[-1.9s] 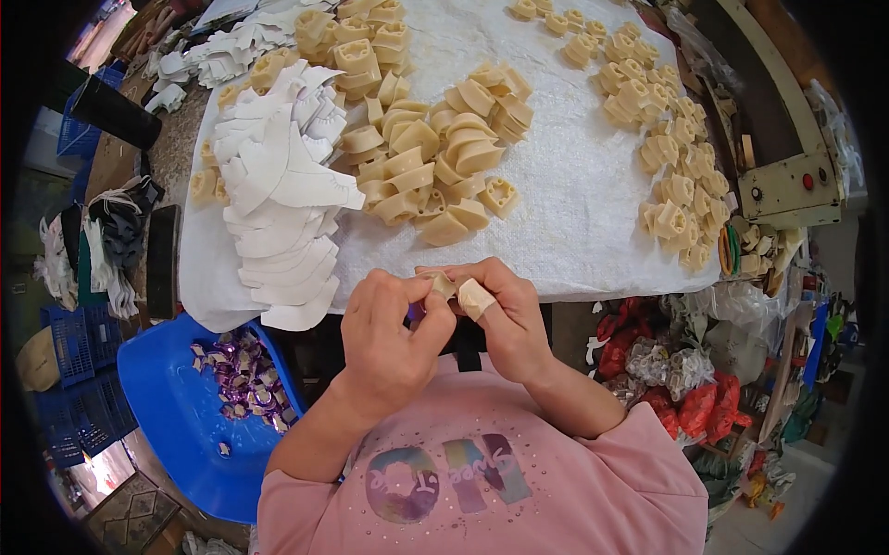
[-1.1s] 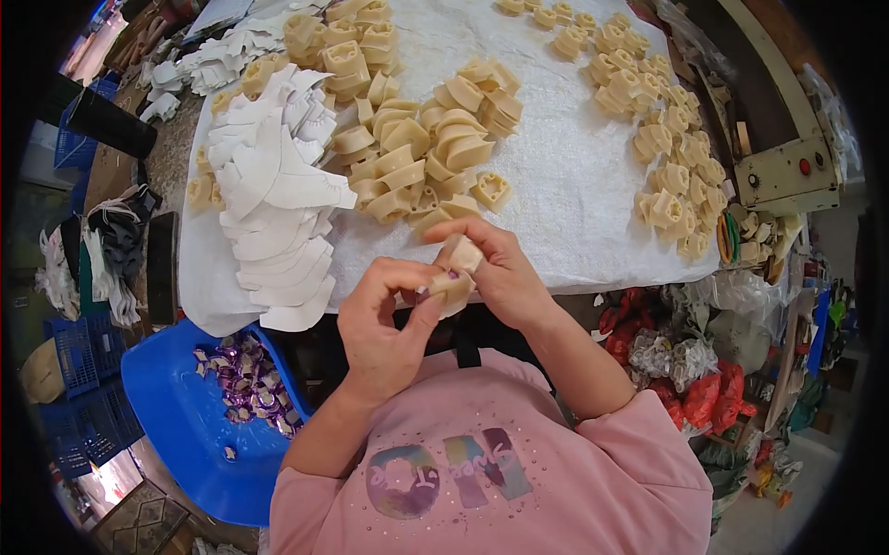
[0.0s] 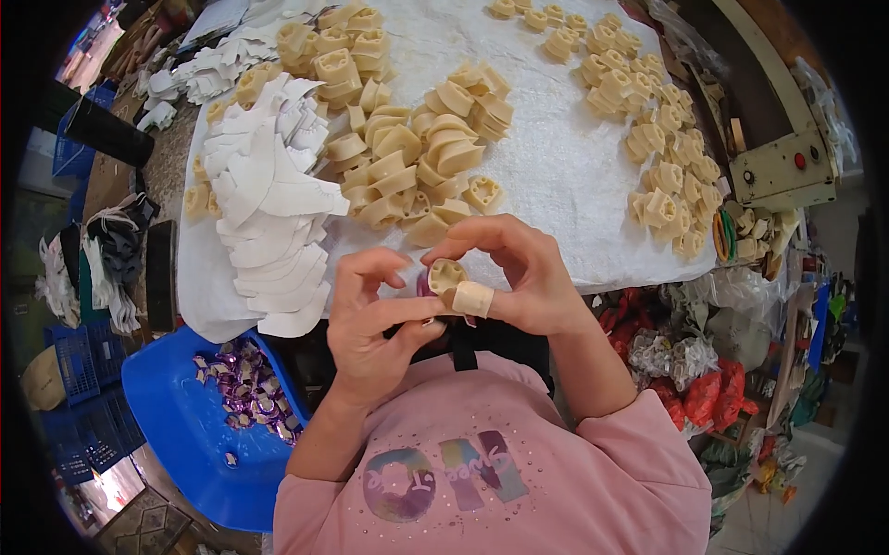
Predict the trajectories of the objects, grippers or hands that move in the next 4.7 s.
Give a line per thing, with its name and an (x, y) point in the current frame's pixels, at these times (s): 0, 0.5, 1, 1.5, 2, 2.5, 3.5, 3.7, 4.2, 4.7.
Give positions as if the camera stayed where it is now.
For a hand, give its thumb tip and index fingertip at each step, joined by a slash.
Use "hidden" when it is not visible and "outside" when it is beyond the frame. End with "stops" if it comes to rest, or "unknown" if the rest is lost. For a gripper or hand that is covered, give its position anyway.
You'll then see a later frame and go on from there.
beige plastic heel with purple foil cover: (444, 279) (427, 294) (432, 306) (420, 282) (440, 273) (434, 289) (386, 286) (260, 334) (227, 378) hidden
left hand: (438, 318)/(435, 292) (410, 293)/(420, 238) (408, 296)/(411, 241) (411, 282)/(395, 226) (459, 305)/(403, 225) (440, 303)/(435, 257) (406, 284)/(366, 271) (278, 330)/(248, 324) (235, 376)/(204, 365) (261, 233)/(231, 198)
right hand: (452, 291)/(441, 237) (436, 293)/(424, 252) (421, 295)/(405, 280) (436, 285)/(410, 253) (450, 274)/(443, 253) (446, 263)/(446, 265) (417, 260)/(404, 235) (367, 210)/(339, 184) (267, 200)/(260, 198) (293, 199)/(254, 189)

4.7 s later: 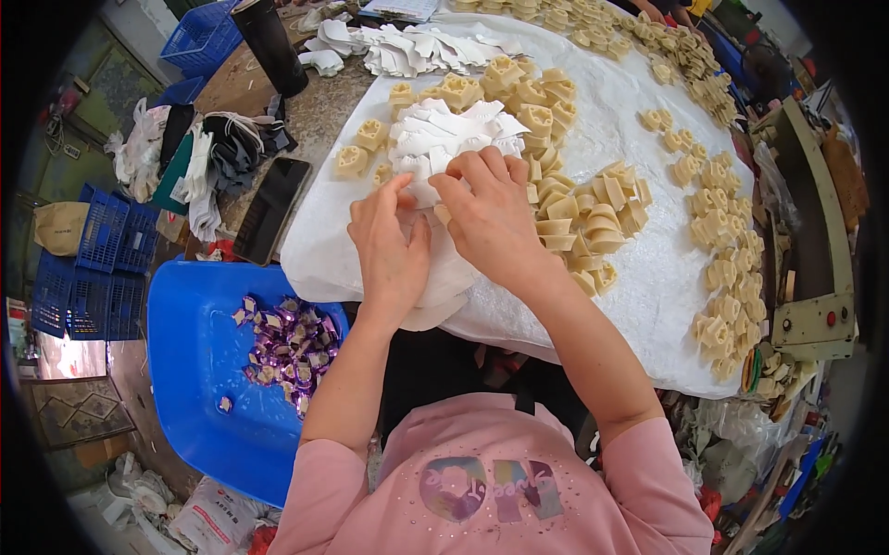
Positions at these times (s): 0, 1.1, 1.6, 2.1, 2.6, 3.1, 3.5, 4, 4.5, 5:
purple foil cover with white backing: hidden hidden hidden (432, 193) (502, 151) (532, 201) (484, 286) (648, 274) (590, 323) (521, 293)
purple foil cover with white backing: hidden hidden hidden hidden (485, 136) (517, 195) (507, 242) (454, 247) (474, 247) (474, 247)
left hand: (419, 224)/(407, 180) (410, 217)/(400, 208) (425, 202)/(419, 195) (401, 202)/(419, 181) (383, 214)/(411, 198) (420, 234)/(415, 201) (468, 242)/(491, 243) (396, 230)/(394, 201) (545, 339)/(560, 290) (512, 283)/(531, 276)
right hand: (463, 211)/(436, 184) (455, 213)/(441, 203) (456, 211)/(441, 193) (447, 213)/(442, 198) (551, 151)/(543, 151) (569, 218)/(567, 206) (495, 310)/(497, 293) (677, 288)/(671, 279) (585, 348)/(599, 334) (610, 299)/(605, 268)

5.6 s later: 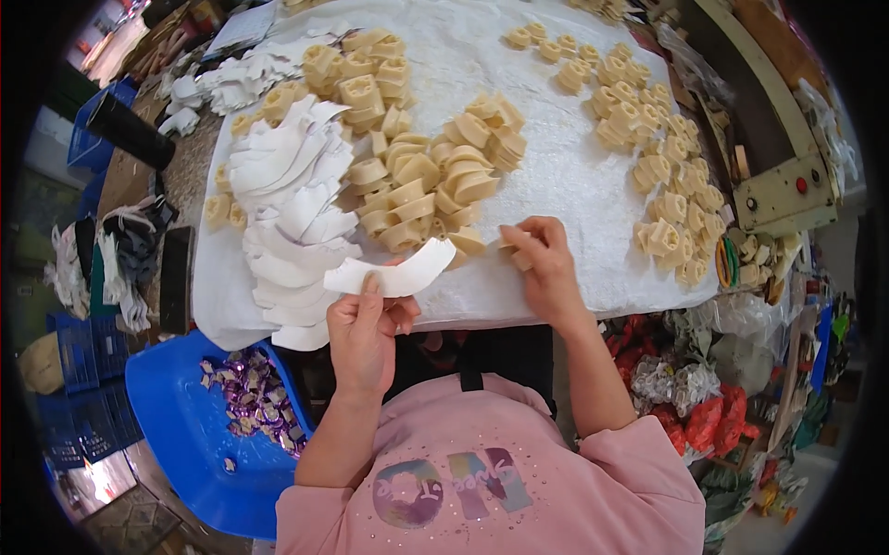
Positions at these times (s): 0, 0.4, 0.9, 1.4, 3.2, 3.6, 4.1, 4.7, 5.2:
beige plastic heel block: (517, 250) (444, 304) (441, 312) (435, 292) (397, 294) (442, 327) (441, 302) (453, 315) (453, 302)
purple foil cover with white backing: (390, 277) (387, 290) (390, 300) (398, 288) (418, 263) (458, 302) (449, 313) (443, 318) (433, 297)
left hand: (371, 279)/(401, 263) (384, 283)/(422, 263) (398, 297)/(431, 273) (376, 304)/(387, 280) (391, 315)/(385, 316) (426, 339)/(427, 337) (428, 321)/(431, 314) (440, 327)/(436, 327) (441, 305)/(435, 296)
right hand: (526, 260)/(507, 233) (457, 301)/(458, 273) (453, 305)/(449, 293) (460, 300)/(452, 293) (450, 328)/(453, 299) (492, 300)/(466, 286) (467, 309)/(449, 291) (454, 303)/(438, 267) (456, 296)/(455, 282)

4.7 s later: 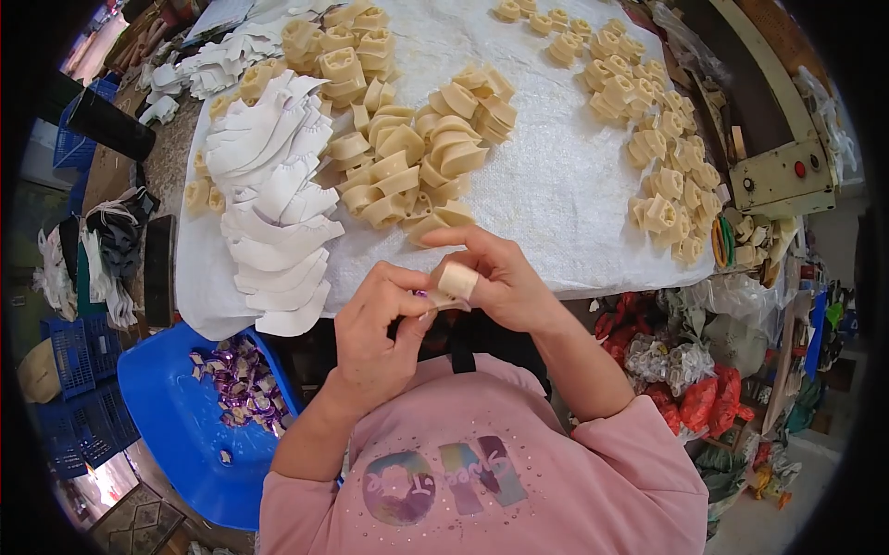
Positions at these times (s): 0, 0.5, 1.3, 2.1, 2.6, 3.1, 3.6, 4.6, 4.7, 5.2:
beige plastic heel block: (442, 296) (441, 282) (450, 274) (438, 313) (425, 290) (418, 284) (422, 296) (416, 290) (406, 288) (236, 383)
purple foil cover with white backing: (431, 298) (420, 277) (427, 289) (448, 338) (412, 281) (411, 274) (420, 316) (418, 267) (408, 268) (234, 375)
left hand: (428, 308)/(424, 308) (428, 285)/(422, 276) (422, 322)/(425, 271) (427, 319)/(431, 251) (414, 295)/(399, 226) (454, 326)/(389, 228) (430, 310)/(424, 259) (432, 279)/(396, 269) (423, 281)/(387, 268) (249, 375)/(226, 376)
right hand: (442, 282)/(425, 245) (444, 275)/(443, 260) (449, 299)/(442, 242) (428, 300)/(416, 299) (440, 300)/(413, 255) (420, 292)/(427, 265) (431, 273)/(439, 279) (430, 274)/(411, 259) (419, 277)/(405, 255) (355, 251)/(321, 235)

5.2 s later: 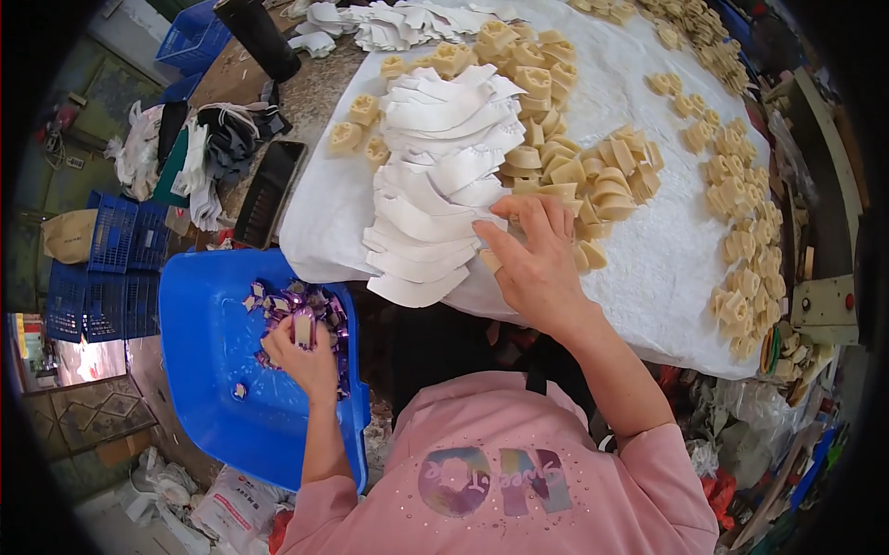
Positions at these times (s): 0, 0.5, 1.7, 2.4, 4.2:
purple foil cover with white backing: hidden hidden (655, 243) (542, 267) (530, 282)
beige plastic heel block: (571, 258) (571, 258) (571, 258) hidden (571, 311)
left hand: (320, 325)/(295, 318) (370, 285)/(357, 264) (407, 213)/(416, 175) (541, 284)/(544, 249) (538, 297)/(563, 272)
right hand: (503, 251)/(482, 225) (421, 238)/(419, 225) (671, 262)/(674, 254) (580, 313)/(599, 285) (582, 310)/(600, 301)

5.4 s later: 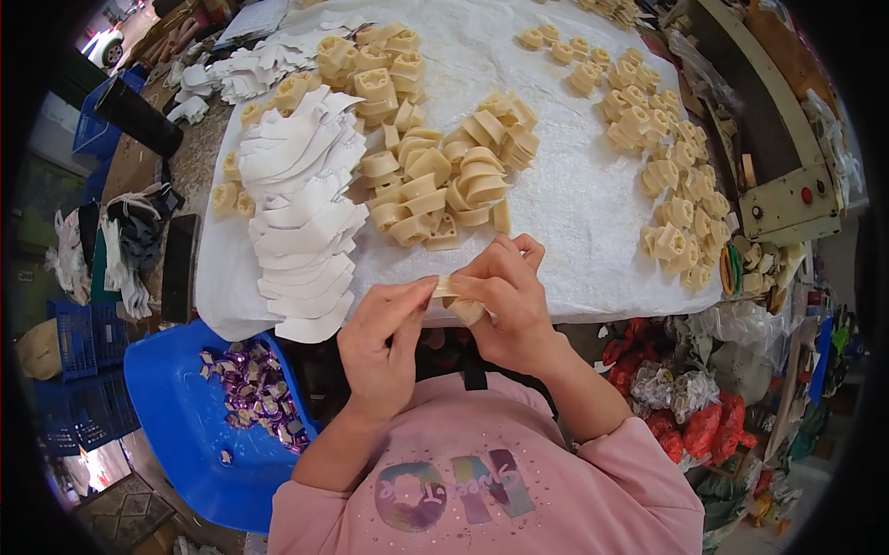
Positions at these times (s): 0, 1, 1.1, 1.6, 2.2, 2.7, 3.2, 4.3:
purple foil cover with white backing: (442, 287) (426, 258) (443, 265) (475, 303) (454, 334) (440, 301) (439, 300) (446, 308)
beige plastic heel block: (460, 298) (398, 293) (410, 301) (460, 320) (469, 338) (453, 309) (460, 311) (455, 330)
left hand: (427, 312)/(429, 287) (392, 312)/(391, 310) (403, 316)/(396, 318) (448, 337)/(448, 337) (458, 339)/(447, 342) (451, 314)/(443, 306) (449, 305)/(441, 295) (436, 321)/(442, 259)
right hand: (465, 302)/(455, 295) (451, 337)/(460, 294) (460, 329)/(468, 290) (506, 310)/(480, 298) (483, 331)/(461, 297) (476, 283)/(460, 247) (461, 302)/(459, 288) (462, 291)/(439, 287)

